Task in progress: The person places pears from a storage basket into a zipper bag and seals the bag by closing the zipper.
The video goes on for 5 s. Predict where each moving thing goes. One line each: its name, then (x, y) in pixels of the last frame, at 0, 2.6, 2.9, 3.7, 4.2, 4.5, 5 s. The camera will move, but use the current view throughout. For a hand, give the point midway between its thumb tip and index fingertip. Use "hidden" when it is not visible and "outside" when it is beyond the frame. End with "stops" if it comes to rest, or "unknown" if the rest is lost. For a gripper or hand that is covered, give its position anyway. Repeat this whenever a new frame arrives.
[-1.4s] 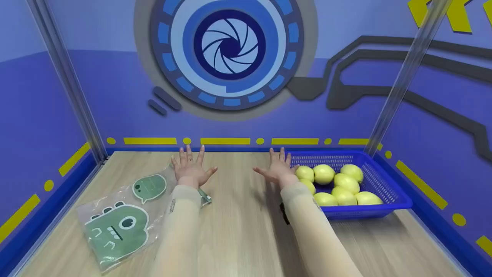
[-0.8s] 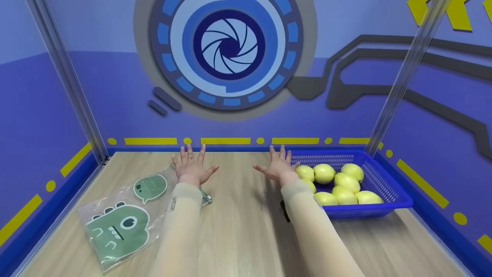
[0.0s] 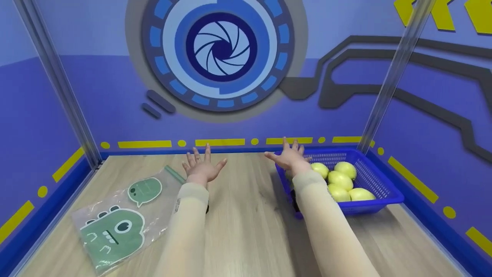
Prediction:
blue plastic basket: (338, 182) (327, 183) (321, 182) (288, 181) (272, 183) (264, 185) (255, 188)
left hand: (220, 154) (289, 186) (280, 184) (243, 183) (226, 186) (217, 189) (207, 191)

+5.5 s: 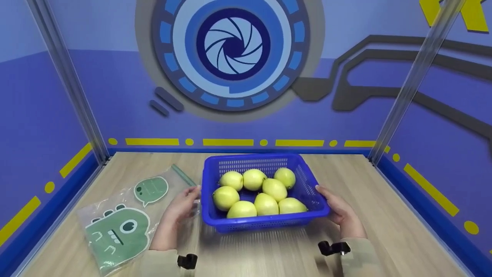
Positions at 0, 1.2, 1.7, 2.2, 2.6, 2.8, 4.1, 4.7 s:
dinosaur zipper bag: (141, 217) (139, 223) (139, 222) (131, 221) (130, 212) (135, 209) (166, 210) (173, 208)
left hand: (201, 191) (176, 213) (195, 214) (187, 209) (177, 190) (179, 187) (212, 194) (174, 186)
right hand: (316, 189) (316, 189) (316, 190) (316, 189) (316, 189) (317, 189) (216, 196) (234, 192)

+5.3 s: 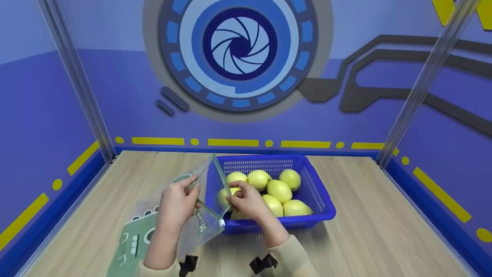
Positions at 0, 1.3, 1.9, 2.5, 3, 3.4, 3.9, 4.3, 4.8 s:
dinosaur zipper bag: (173, 218) (163, 215) (164, 216) (163, 215) (163, 215) (164, 216) (163, 216) (165, 212) (165, 212)
yellow pear: (241, 214) (244, 210) (243, 210) (242, 195) (235, 185) (216, 192) (213, 196) stops
right hand: (229, 193) (242, 216) (241, 214) (240, 193) (235, 183) (217, 189) (209, 198) (207, 203) (208, 197)

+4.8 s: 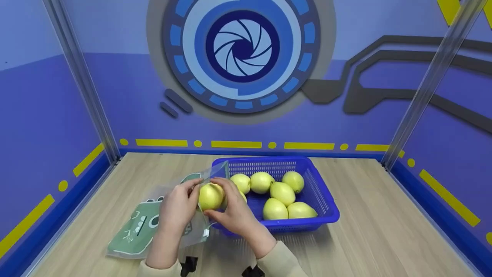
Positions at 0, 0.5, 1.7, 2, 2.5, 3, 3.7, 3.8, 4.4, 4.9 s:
yellow pear: (211, 197) (203, 202) (189, 210) stops
yellow pear: (275, 209) (275, 209) (275, 209) (275, 209) (275, 209) (275, 209) (270, 210) (269, 210) (267, 208) (261, 199)
left hand: (205, 186) (204, 186) (192, 181) stops
right hand: (210, 199) (204, 203) (203, 200) (216, 198) (244, 191) (264, 197) (266, 212) (265, 213) (263, 212) (257, 198)

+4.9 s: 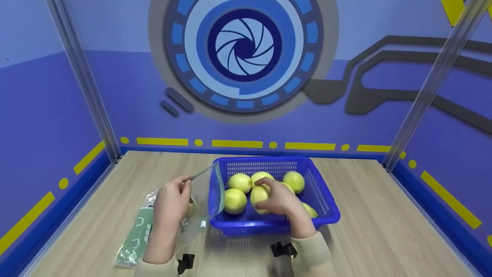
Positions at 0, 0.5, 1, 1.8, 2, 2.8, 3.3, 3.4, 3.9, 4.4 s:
yellow pear: (262, 199) (250, 191) (238, 190) (210, 198) (206, 199) (182, 243) stops
right hand: (258, 198) (247, 190) (235, 187) (207, 198) (203, 200) (202, 205) (208, 206) (210, 205) (222, 199) (231, 196)

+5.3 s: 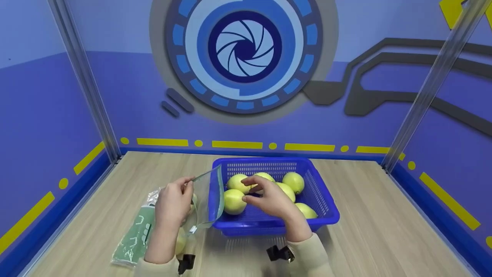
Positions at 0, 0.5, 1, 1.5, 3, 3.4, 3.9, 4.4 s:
yellow pear: (304, 212) (304, 212) (304, 212) (304, 212) (298, 211) (297, 210) (297, 208) (295, 205)
right hand: (245, 192) (262, 188) (277, 192) (289, 200) (299, 216) (297, 216) (294, 212) (291, 206)

